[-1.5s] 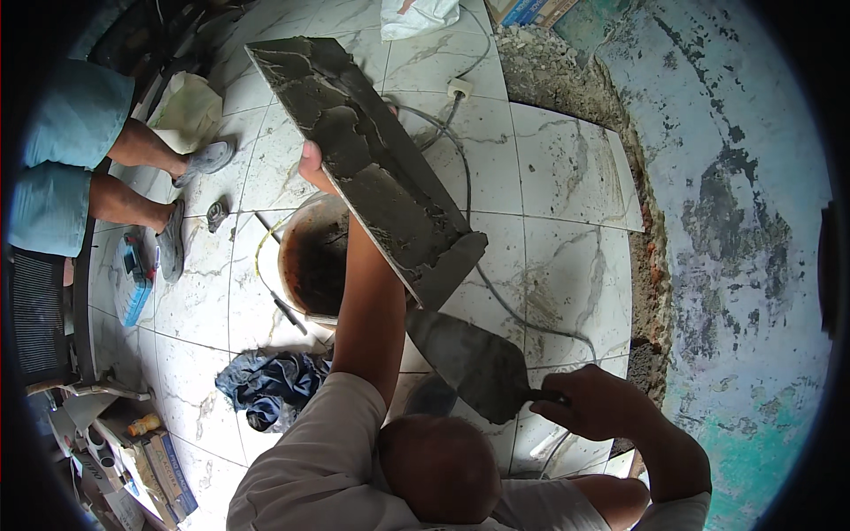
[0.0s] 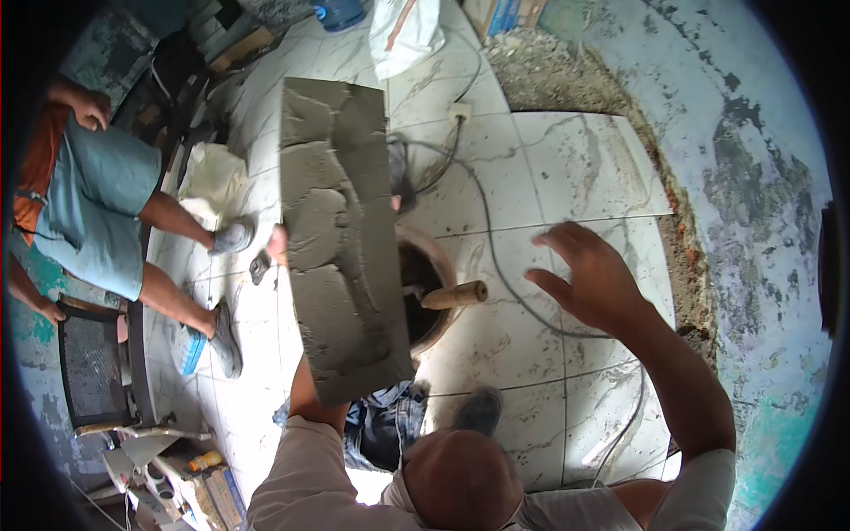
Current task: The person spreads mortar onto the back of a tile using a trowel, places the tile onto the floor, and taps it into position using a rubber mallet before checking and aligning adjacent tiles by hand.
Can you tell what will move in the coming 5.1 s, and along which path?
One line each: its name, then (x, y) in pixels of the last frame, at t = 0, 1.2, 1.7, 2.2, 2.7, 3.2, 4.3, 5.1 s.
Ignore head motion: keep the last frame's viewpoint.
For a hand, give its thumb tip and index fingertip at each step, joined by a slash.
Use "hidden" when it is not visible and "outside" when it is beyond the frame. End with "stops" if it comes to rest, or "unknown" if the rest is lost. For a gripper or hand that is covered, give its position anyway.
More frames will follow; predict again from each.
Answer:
white marble-pattern cut tile: (343, 232) (823, 272) hidden hidden hidden (789, 423) (681, 396) (679, 401)

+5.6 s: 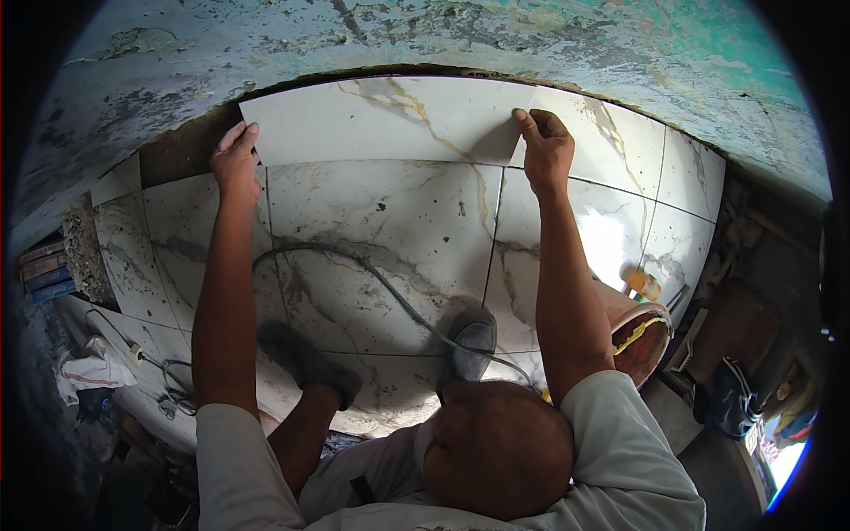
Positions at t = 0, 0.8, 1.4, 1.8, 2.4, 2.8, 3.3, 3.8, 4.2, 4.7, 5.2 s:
left hand: (254, 124)/(248, 121) (259, 125)/(251, 123) (269, 124)/(260, 117) (270, 125)/(259, 117) (278, 129)/(260, 116) (370, 155)/(351, 104) (371, 164)/(347, 104) (378, 163)/(352, 106) (378, 163)/(352, 104) (361, 158)/(350, 103) unknown
right hand: (517, 112)/(523, 118) (507, 108)/(515, 113) (498, 126)/(511, 116) (491, 127)/(504, 114) (490, 126)/(506, 112) (386, 151)/(417, 165) (434, 97)/(446, 121) (516, 89)/(515, 116) (393, 102)/(415, 124) (380, 175)/(398, 184) (636, 358)/(649, 341)

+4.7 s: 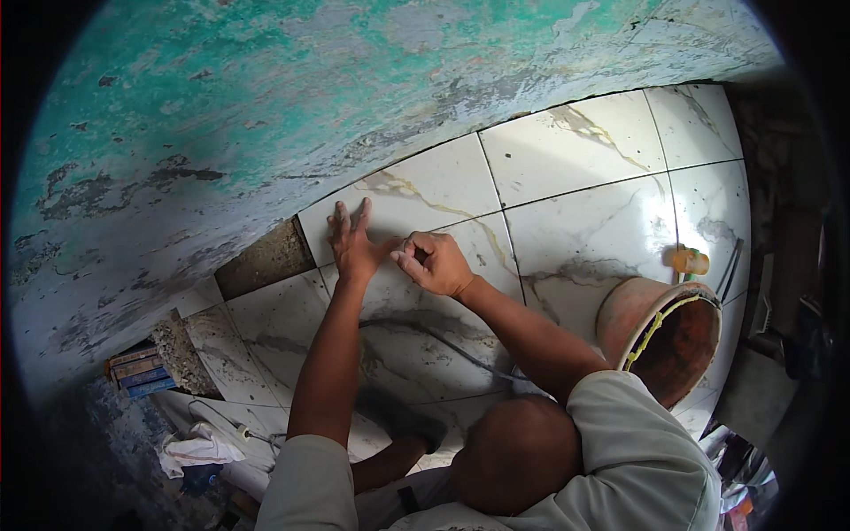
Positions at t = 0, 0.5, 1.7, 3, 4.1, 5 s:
orange bucket with yellow handle: (661, 339) (661, 339) (771, 323) (753, 241) stops
green-handled rubber mallet: (687, 267) (687, 267) (687, 267) (660, 290) (463, 196) (481, 195)
right hand: (397, 257)/(416, 259) (643, 355)/(657, 333) unknown

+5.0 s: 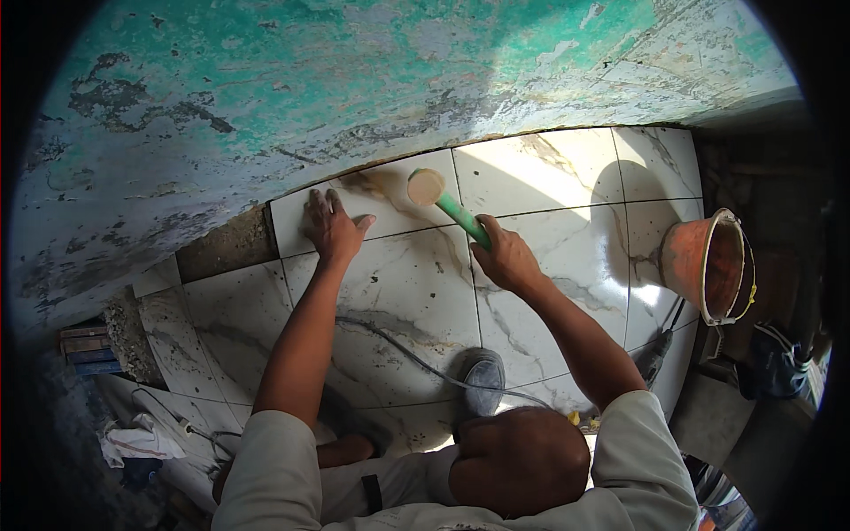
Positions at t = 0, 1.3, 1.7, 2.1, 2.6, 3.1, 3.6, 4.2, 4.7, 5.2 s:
green-handled rubber mallet: (448, 204) (416, 207) (280, 260) (290, 242) (319, 256) (363, 234) (397, 212) (354, 235) (351, 230) (333, 236)
left hand: (378, 223)/(330, 188) (388, 241)/(370, 190) (354, 244)/(306, 232) (349, 243)/(301, 239) (353, 235)/(295, 237) (348, 235)/(292, 236) (343, 236)/(289, 230) (344, 236)/(288, 217) (351, 236)/(293, 210) (352, 236)/(290, 209)
right hand: (475, 244)/(481, 225) (456, 243)/(467, 229) (394, 240)/(389, 216) (375, 236)/(382, 219) (386, 257)/(401, 247) (399, 247)/(416, 249) (422, 235)/(440, 234) (389, 252)/(407, 245) (392, 249)/(412, 244) (383, 243)/(405, 241)

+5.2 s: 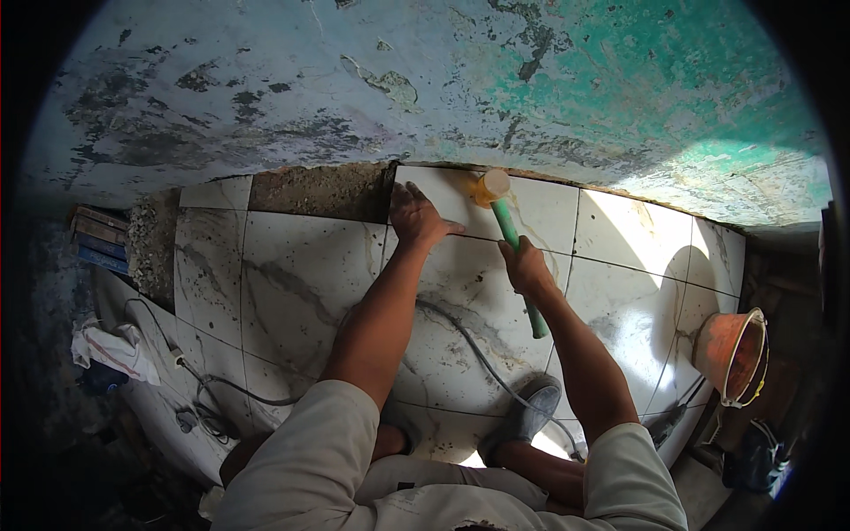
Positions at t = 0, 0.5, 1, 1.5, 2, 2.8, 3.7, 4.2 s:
green-handled rubber mallet: (505, 220) (510, 229) (497, 220) (485, 191) (522, 198) (499, 201) (520, 206) (460, 195)
left hand: (460, 231)/(407, 182) (459, 226)/(410, 183) (459, 228)/(410, 191) (490, 229)/(421, 224) (498, 237)/(419, 225) (495, 237)/(419, 225) unknown
right hand: (499, 248)/(515, 254) (499, 249)/(510, 260) (531, 271)/(544, 252) (527, 227)/(538, 220) (560, 237)/(571, 234) (536, 240)/(549, 238) (555, 249)/(568, 247) (501, 225)/(516, 220)

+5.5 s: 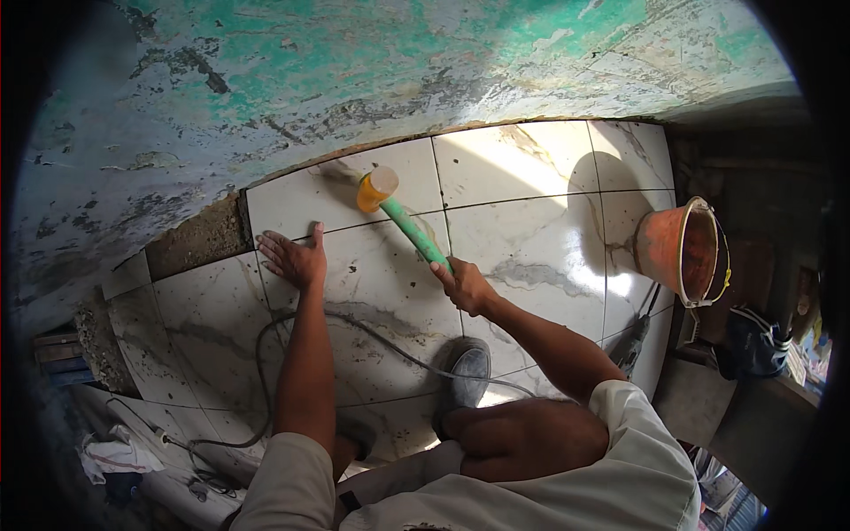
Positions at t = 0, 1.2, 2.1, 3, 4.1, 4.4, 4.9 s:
green-handled rubber mallet: (401, 219) (487, 206) (397, 220) (381, 207) (398, 181) (361, 232) (331, 228)
left hand: (319, 225)/(264, 232) (377, 215)/(347, 171) unknown
right hand: (434, 266)/(447, 282) (479, 261)/(470, 284) (412, 275)/(416, 297) (400, 263)/(420, 270) (452, 210)/(474, 205) (424, 250)/(443, 231) (387, 254)/(407, 237)

